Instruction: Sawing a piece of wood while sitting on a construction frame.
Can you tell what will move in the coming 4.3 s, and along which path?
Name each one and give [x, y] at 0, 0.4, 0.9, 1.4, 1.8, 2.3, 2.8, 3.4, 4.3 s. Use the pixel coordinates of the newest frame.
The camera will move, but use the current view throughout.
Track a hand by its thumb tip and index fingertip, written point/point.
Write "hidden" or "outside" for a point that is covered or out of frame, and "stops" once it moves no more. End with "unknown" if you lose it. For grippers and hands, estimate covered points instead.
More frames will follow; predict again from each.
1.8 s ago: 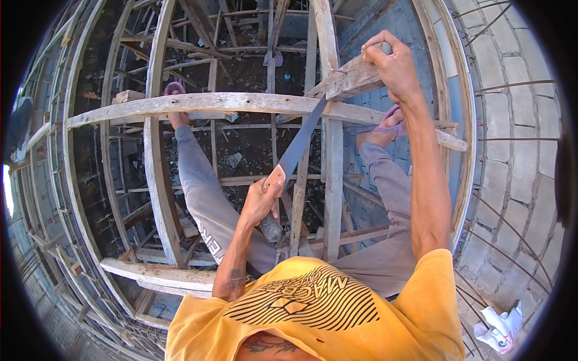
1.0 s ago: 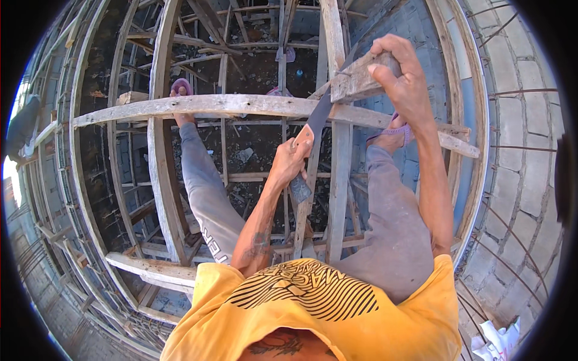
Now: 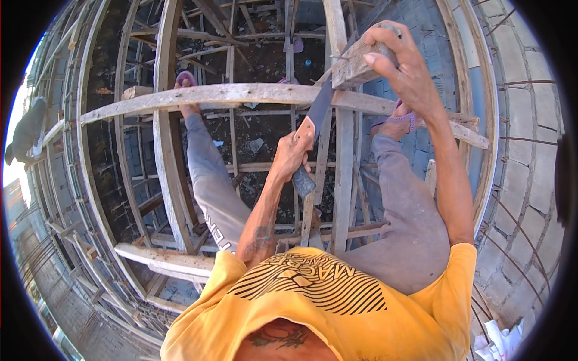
hand saw with orange handle: [312, 118] [310, 113] [312, 108] [314, 110] [315, 118] [317, 117] [318, 110] [318, 108] [319, 102]
left hand: [312, 133]/[310, 146] [311, 128]/[307, 142] [313, 123]/[311, 137] [315, 126]/[313, 140] [314, 133]/[314, 145] [317, 134]/[317, 148] [318, 127]/[316, 142] [320, 125]/[318, 139] [323, 116]/[321, 131]
right hand: [371, 59]/[369, 42] [366, 58]/[364, 39] [362, 60]/[360, 40] [364, 60]/[361, 36] [368, 56]/[365, 33] [365, 57]/[363, 36] [367, 57]/[365, 36] [362, 56]/[360, 35] [357, 54]/[355, 35]

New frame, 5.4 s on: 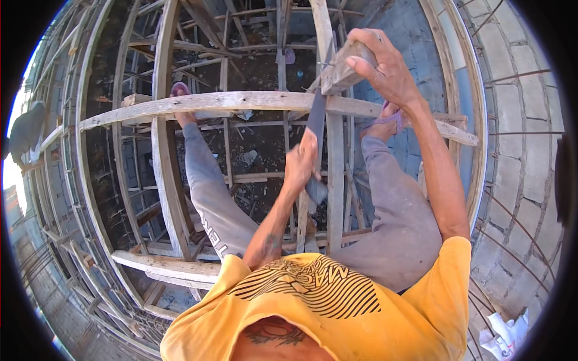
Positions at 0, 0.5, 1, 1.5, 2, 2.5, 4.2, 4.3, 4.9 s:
hand saw with orange handle: [313, 127] [319, 135] [318, 142] [318, 143] [315, 149] [321, 136] [316, 128] [313, 128] [317, 135]
left hand: [315, 144]/[314, 158] [319, 148]/[318, 161] [317, 157]/[316, 167] [317, 159]/[315, 170] [312, 166]/[310, 175] [320, 151]/[320, 163] [317, 146]/[317, 158] [317, 143]/[317, 155] [316, 153]/[315, 167]
right hand: [348, 66]/[348, 38] [355, 65]/[356, 39] [357, 66]/[358, 39] [360, 65]/[359, 40] [359, 65]/[358, 43] [361, 64]/[360, 41] [351, 59]/[351, 35] stops

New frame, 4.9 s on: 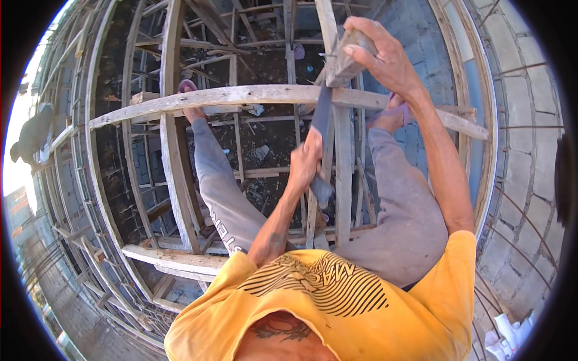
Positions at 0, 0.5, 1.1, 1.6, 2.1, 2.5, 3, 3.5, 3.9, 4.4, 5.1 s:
hand saw with orange handle: [318, 126] [317, 117] [293, 163] [296, 154] [295, 153] [311, 117] [314, 114] [310, 107] [306, 108] [308, 107] [304, 139]
left hand: [317, 145]/[317, 159] [321, 133]/[318, 141] [286, 178]/[288, 185] [290, 171]/[289, 178] [289, 166]/[289, 175] [301, 143]/[300, 151] [305, 139]/[304, 148] [305, 131]/[306, 139] [301, 130]/[300, 140] [301, 131]/[301, 140] [297, 156]/[297, 162]
right hand: [346, 49]/[344, 24] [344, 47]/[346, 23] [348, 38]/[343, 23] [349, 42]/[347, 36] [348, 42]/[347, 37] [348, 41]/[348, 37] [347, 41]/[347, 36] [345, 44]/[346, 38] [344, 41]/[345, 37] [339, 44]/[340, 36] [350, 45]/[350, 35]

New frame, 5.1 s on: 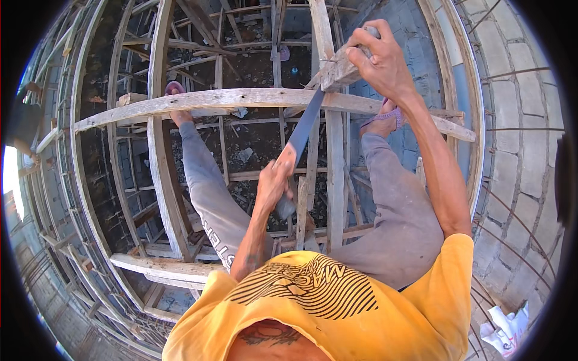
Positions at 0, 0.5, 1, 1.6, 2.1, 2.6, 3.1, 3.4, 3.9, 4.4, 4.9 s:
hand saw with orange handle: [295, 144] [290, 155] [289, 157] [287, 152] [289, 148] [293, 136] [289, 152] [283, 164] [303, 113] [279, 154] [285, 143]
left hand: [288, 161]/[288, 168] [284, 169]/[285, 174] [282, 171]/[282, 178] [282, 163]/[284, 169] [284, 161]/[284, 168] [288, 152]/[288, 158] [286, 168]/[287, 173] [275, 178]/[276, 185] [298, 126]/[296, 132] [276, 161]/[275, 173] [280, 156]/[278, 168]

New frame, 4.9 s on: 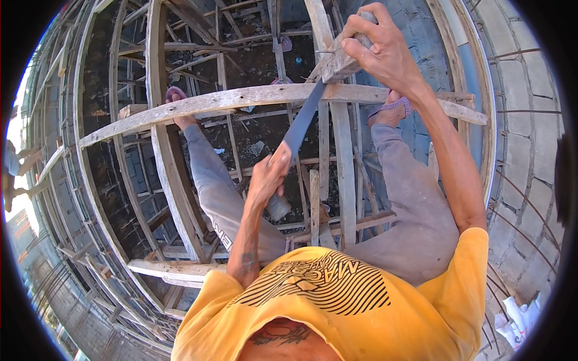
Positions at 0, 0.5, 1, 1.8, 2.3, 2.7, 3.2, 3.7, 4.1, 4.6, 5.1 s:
hand saw with orange handle: [292, 140] [294, 145] [292, 148] [304, 107] [307, 107] [300, 109] [302, 108] [300, 109] [294, 133] stops
left hand: [287, 153]/[286, 165] [290, 158]/[290, 169] [289, 160]/[289, 171] [301, 120]/[300, 135] [302, 120]/[300, 134] [296, 126]/[295, 140] [298, 126]/[297, 141] [298, 125]/[298, 138] [291, 143]/[290, 159] [292, 140]/[294, 153] [296, 141]/[296, 155]
right hand: [348, 44]/[348, 37] [349, 43]/[351, 37] [349, 45]/[351, 36] [342, 48]/[345, 39] [345, 53]/[350, 42] [335, 45]/[337, 36] stops

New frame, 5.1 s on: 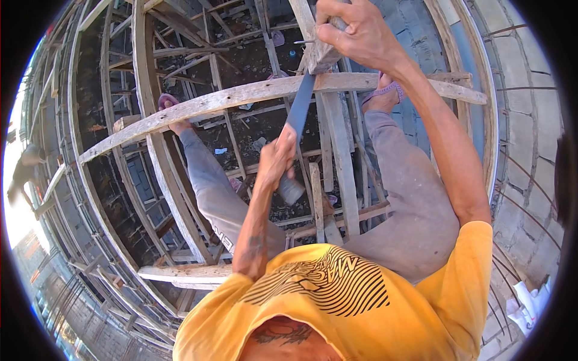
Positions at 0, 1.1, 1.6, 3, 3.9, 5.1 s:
hand saw with orange handle: [294, 125] [298, 98] [301, 96] [303, 116] [305, 98] [291, 140]
left hand: [293, 135]/[294, 149] [298, 108]/[299, 124] [301, 107]/[303, 120] [300, 132]/[301, 148] [306, 107]/[308, 123] [295, 144]/[297, 159]

